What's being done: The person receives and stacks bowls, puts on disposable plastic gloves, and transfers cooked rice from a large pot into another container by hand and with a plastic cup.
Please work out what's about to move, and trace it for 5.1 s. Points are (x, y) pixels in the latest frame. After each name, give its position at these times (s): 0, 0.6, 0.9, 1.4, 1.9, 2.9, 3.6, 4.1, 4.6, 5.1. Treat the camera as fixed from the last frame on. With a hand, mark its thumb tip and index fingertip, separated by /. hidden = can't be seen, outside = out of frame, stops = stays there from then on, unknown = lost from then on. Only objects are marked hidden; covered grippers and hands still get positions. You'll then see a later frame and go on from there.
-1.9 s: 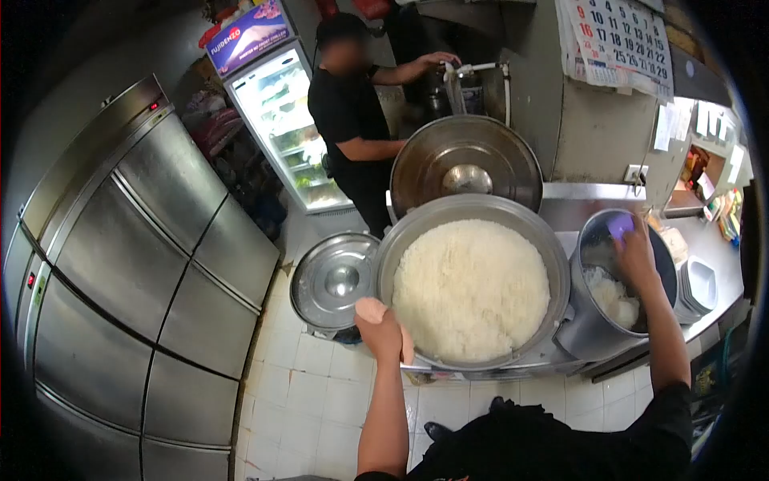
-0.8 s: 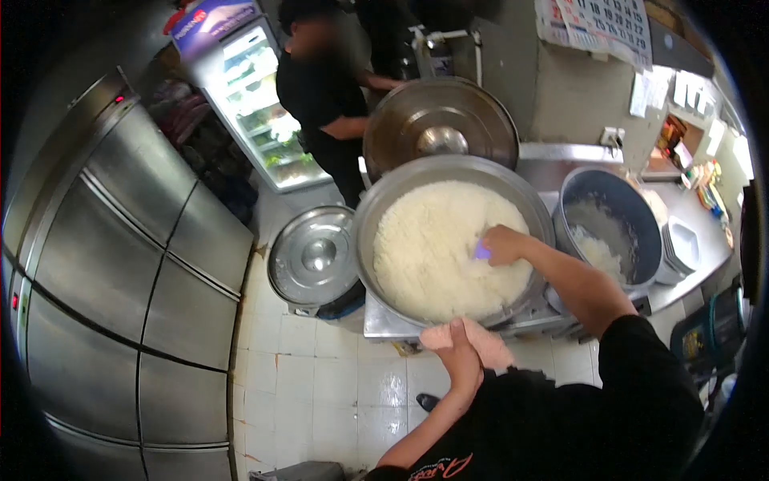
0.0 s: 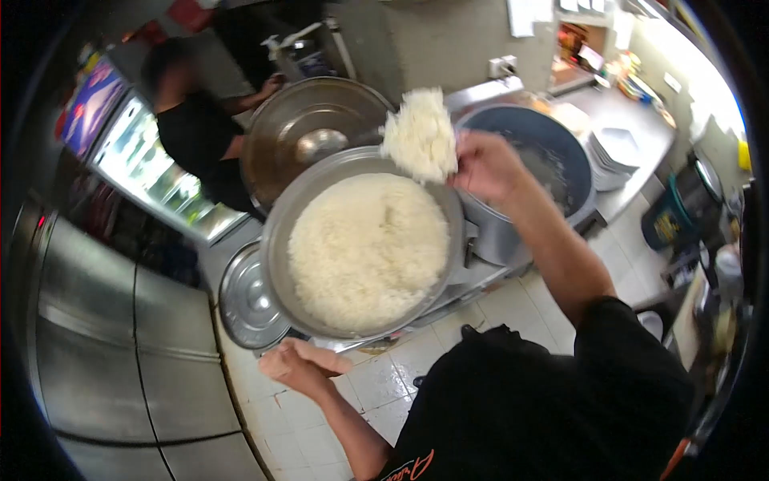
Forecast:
purple plastic cup: (440, 147) (376, 159) (361, 188) (390, 257) (483, 126) (348, 223) (403, 203) (480, 132) (316, 192) (343, 248)
peach cloth: (305, 357) (375, 354) (378, 348) (376, 353) (338, 356) (340, 346) (340, 348) (342, 348) (334, 347) (336, 347)
left hand: (287, 346)/(281, 348) (356, 337)/(344, 341) (364, 332)/(347, 337) (360, 335)/(341, 338) (323, 337)/(309, 338) (331, 331)/(304, 338) stops
right hand: (463, 150)/(451, 143) (391, 170)/(389, 164) (373, 194)/(373, 188) (402, 261)/(402, 258) (494, 122)/(476, 120) (358, 223)/(357, 218) (418, 192)/(393, 184) (483, 144)/(483, 139) (324, 202)/(321, 193) (355, 247)/(353, 244)

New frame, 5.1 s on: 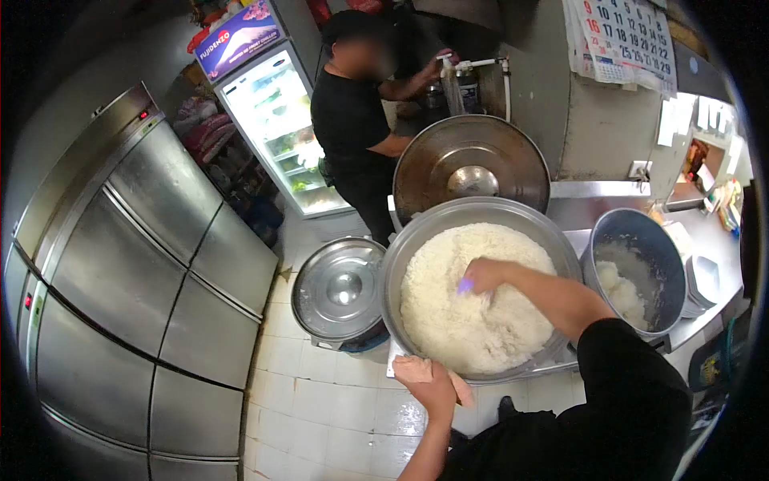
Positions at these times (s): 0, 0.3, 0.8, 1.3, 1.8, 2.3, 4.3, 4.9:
purple plastic cup: (466, 286) (504, 325) (601, 232) (581, 202) (444, 252) (482, 315) hidden hidden
peach cloth: (433, 376) (434, 373) (430, 374) (430, 376) (430, 378) (430, 374) (726, 359) hidden
right hand: (478, 290)/(477, 287) (509, 320)/(508, 316) (625, 241)/(604, 223) (584, 226)/(586, 213) (456, 259)/(454, 256) (492, 321)/(492, 319) unknown

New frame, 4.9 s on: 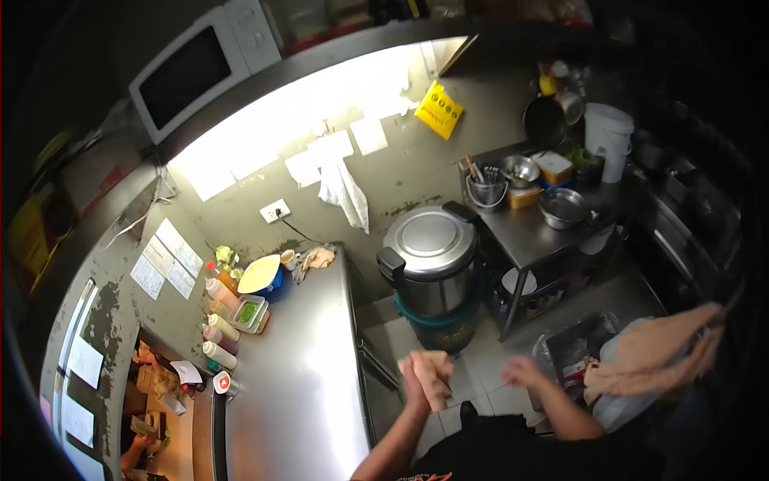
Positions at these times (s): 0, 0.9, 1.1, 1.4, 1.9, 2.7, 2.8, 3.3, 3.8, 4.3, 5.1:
peach cloth: (431, 375) (418, 239) stops
left hand: (412, 360)/(430, 360) (424, 121)/(418, 113) (427, 113)/(425, 111) (425, 109)/(424, 106) (422, 111)/(422, 108) (469, 117)/(472, 118) (469, 120)/(473, 121) (454, 130)/(454, 126) (470, 137)/(470, 142) (482, 146)/(479, 146) (489, 149)/(487, 150)
right hand: (505, 365)/(502, 362) (445, 92)/(449, 90) (449, 99)/(449, 99) (450, 103)/(453, 102) (456, 86)/(461, 86) (493, 101)/(493, 105) (491, 116)/(493, 118) (491, 133)/(488, 136) (479, 151)/(485, 154) (484, 154)/(481, 153) (504, 125)/(488, 123)

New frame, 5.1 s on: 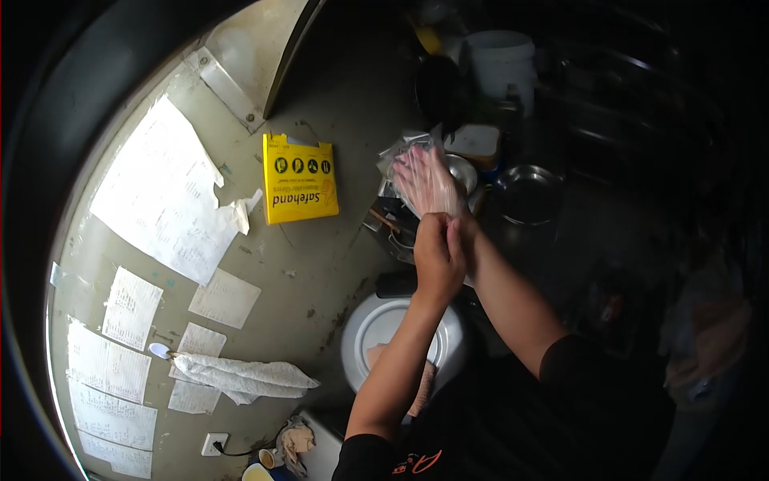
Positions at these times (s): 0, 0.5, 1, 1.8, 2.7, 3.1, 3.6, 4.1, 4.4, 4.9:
peach cloth: (404, 378) (404, 378) (527, 439) (648, 467) hidden hidden hidden hidden hidden hidden
left hand: (457, 223)/(452, 225) (495, 293)/(488, 298) unknown
right hand: (447, 149)/(400, 154) (491, 192)/(445, 178) unknown

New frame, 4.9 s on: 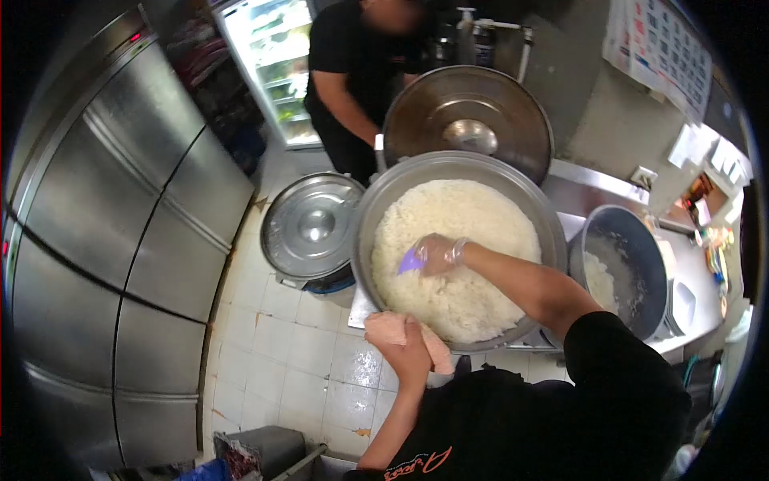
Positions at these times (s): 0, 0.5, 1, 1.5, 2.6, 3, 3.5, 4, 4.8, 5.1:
purple plastic cup: (411, 260) (474, 302) (637, 273) (575, 181) (429, 308) (539, 253) (632, 207) (461, 299) (608, 232) (637, 236)
peach cloth: (410, 337) (385, 338) (380, 324) (397, 333) (395, 325) (378, 342) (418, 368) (450, 365) (407, 363) (433, 369)
left hand: (411, 321)/(375, 317) (366, 321)/(358, 314) (363, 307)/(358, 301) (387, 317)/(377, 315) (398, 310)/(370, 299) (353, 326)/(370, 316) (410, 348)/(406, 346) (459, 348)/(445, 339) (411, 346)/(409, 341) (439, 353)/(426, 349)
right hand: (425, 272)/(405, 268) (479, 300)/(479, 301) (647, 255)/(640, 245) (588, 212)/(590, 192) (446, 310)/(442, 309) (564, 262)/(561, 258) (621, 231)/(621, 215) (478, 306)/(467, 302) (616, 245)/(617, 243) (629, 252)/(633, 242)

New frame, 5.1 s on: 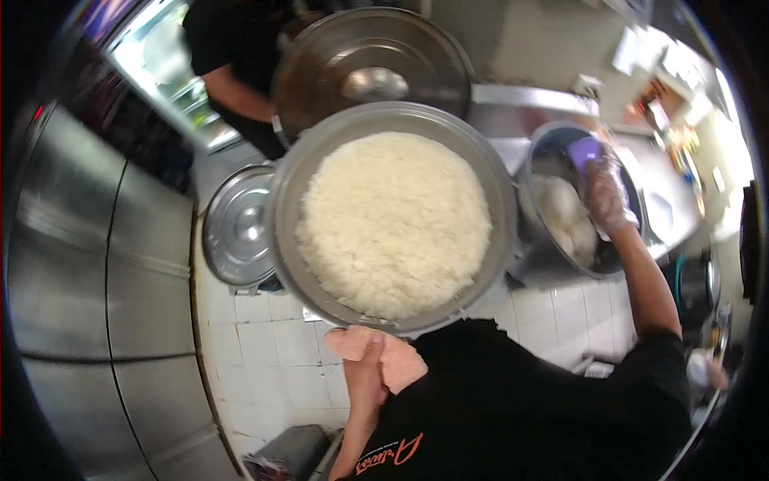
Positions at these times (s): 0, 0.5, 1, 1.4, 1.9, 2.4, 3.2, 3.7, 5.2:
purple plastic cup: (585, 153) (341, 152) (358, 211) (408, 276) (602, 156) (398, 111) (340, 231) (421, 266) (317, 190)
left hand: (376, 337)/(367, 333) (375, 328)/(358, 323) (375, 328)/(360, 322) (376, 329)/(360, 324) (372, 334)/(358, 326) (374, 328)/(359, 323) (371, 325)/(363, 317) stops
right hand: (579, 174)/(581, 161) (351, 151)/(344, 144) (373, 216)/(357, 221) (424, 284)/(414, 282) (581, 179)/(579, 171) (419, 134)/(415, 124) (351, 230)/(340, 234) (426, 280)/(411, 272) (328, 201)/(330, 194)

